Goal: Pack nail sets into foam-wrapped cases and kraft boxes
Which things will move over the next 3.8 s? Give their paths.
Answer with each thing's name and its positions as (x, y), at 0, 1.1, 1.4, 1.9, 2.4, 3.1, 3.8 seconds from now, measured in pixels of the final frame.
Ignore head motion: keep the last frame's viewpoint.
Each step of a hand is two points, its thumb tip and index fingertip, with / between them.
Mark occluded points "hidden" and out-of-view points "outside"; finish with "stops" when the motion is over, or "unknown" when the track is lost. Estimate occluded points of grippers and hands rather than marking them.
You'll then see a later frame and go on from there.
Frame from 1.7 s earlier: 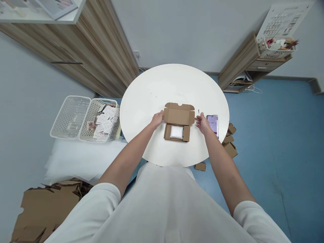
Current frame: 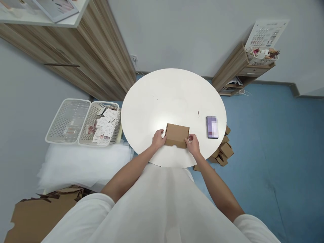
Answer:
kraft cardboard box: (177, 135) (176, 129) (174, 128) (175, 127) (175, 128) (171, 129) (174, 142)
left hand: (165, 137)/(164, 131) (167, 130)/(166, 128) (166, 128)/(165, 128) (166, 128)/(165, 123) (163, 121)/(164, 128) (164, 128)/(165, 124) (169, 148)/(164, 141)
right hand: (187, 139)/(189, 136) (186, 126)/(185, 132) (186, 126)/(186, 130) (186, 124)/(185, 130) (187, 124)/(184, 127) (185, 130)/(184, 127) (182, 149)/(187, 142)

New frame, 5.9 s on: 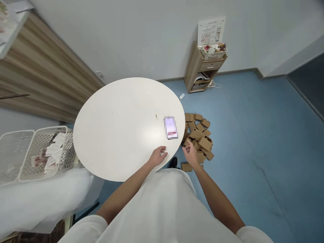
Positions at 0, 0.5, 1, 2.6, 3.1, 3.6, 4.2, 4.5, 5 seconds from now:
white card with press-on nails: hidden hidden hidden (54, 157) (61, 161) (109, 160) (117, 153) (115, 153) (98, 156)
left hand: (167, 153)/(166, 148) (137, 158)/(138, 154) (101, 170)/(101, 167) (54, 163)/(55, 156) (51, 163)/(57, 159) (102, 157)/(105, 155) (108, 156)/(113, 157) (107, 157)/(111, 155) (91, 161)/(94, 154)
right hand: (184, 148)/(187, 141) (163, 136)/(169, 130) (116, 148)/(116, 141) (57, 157)/(57, 151) (64, 162)/(70, 158) (117, 161)/(115, 153) (120, 154)/(123, 153) (118, 153)/(121, 146) (105, 161)/(104, 148)

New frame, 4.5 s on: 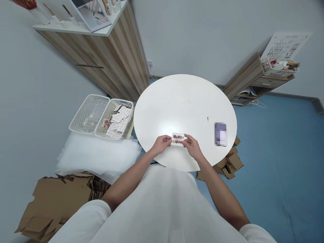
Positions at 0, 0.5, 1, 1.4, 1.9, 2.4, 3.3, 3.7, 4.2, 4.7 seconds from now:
white card with press-on nails: (178, 139) (159, 136) (146, 132) (146, 132) (145, 131) (144, 128) (144, 125) stops
left hand: (172, 141)/(172, 140) (154, 139)/(154, 133) (141, 137)/(143, 130) (141, 137)/(143, 130) (140, 139)/(142, 131) (139, 140)/(142, 134) (139, 137)/(141, 130) (135, 143)/(137, 137) (114, 152)/(115, 144) (81, 137)/(83, 130)
right hand: (183, 141)/(182, 135) (164, 143)/(164, 131) (148, 138)/(150, 129) (149, 138)/(150, 130) (149, 139)/(150, 131) (146, 142)/(147, 135) (145, 140)/(146, 132) (149, 142)/(147, 139) (128, 139)/(126, 138) (96, 133)/(94, 130)

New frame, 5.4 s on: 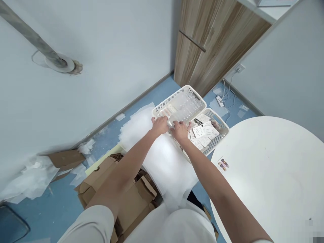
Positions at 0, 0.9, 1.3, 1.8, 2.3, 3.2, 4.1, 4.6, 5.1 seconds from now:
clear hinged plastic case: (171, 124) (262, 225) outside outside outside outside (263, 230) (254, 219) (253, 213)
left hand: (165, 127)/(168, 121) (267, 222)/(260, 209) outside outside/(290, 236) outside/(292, 237) outside/(273, 228) (261, 237)/(254, 220) (247, 218)/(246, 210) (243, 215)/(246, 211)
right hand: (172, 129)/(173, 125) (285, 231)/(270, 215) outside outside outside outside (279, 235)/(273, 228) (260, 237)/(259, 225) (249, 229)/(253, 218)

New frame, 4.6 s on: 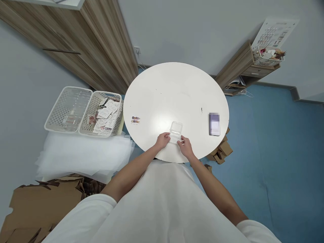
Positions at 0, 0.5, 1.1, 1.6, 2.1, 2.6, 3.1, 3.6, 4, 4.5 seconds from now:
white card with press-on nails: (136, 119) (136, 119) (136, 119) (136, 119) (136, 119) (137, 121) (137, 121) (148, 125) (168, 132) (176, 135)
left hand: (170, 138)/(170, 134) (170, 139)/(172, 135) (170, 140)/(173, 133) (170, 142)/(171, 131) (134, 124)/(132, 117) (134, 126)/(135, 117) (133, 126)/(134, 117) (144, 130)/(145, 119) (164, 137)/(166, 126) (171, 141)/(174, 131)
right hand: (179, 141)/(180, 136) (178, 143)/(179, 136) (179, 142)/(180, 134) (178, 142)/(183, 134) (146, 129)/(148, 122) (141, 126)/(143, 117) (141, 126)/(142, 118) (151, 131)/(153, 118) (171, 139)/(173, 128) (178, 142)/(179, 132)

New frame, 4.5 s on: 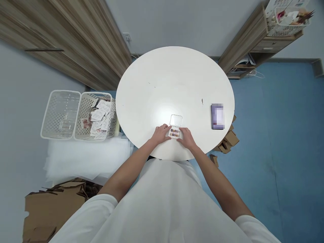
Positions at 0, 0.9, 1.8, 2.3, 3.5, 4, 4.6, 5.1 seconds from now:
white card with press-on nails: (175, 132) (174, 133) (172, 139) (174, 142) (179, 139) (177, 137) (156, 131) (128, 118)
clear hinged plastic case: (175, 126) (175, 126) (173, 135) (175, 137) (179, 138) (177, 136) (157, 131) (130, 119)
left hand: (170, 138)/(172, 128) (170, 139)/(171, 126) (167, 140)/(166, 136) (168, 144)/(167, 139) (170, 139)/(172, 137) (174, 142)/(172, 141) (155, 138)/(150, 128) (127, 125)/(124, 116)
right hand: (178, 140)/(178, 129) (178, 140)/(179, 128) (181, 137)/(180, 131) (182, 134)/(183, 128) (184, 141)/(186, 134) (183, 140)/(186, 130) (161, 135)/(161, 125) (134, 124)/(133, 113)

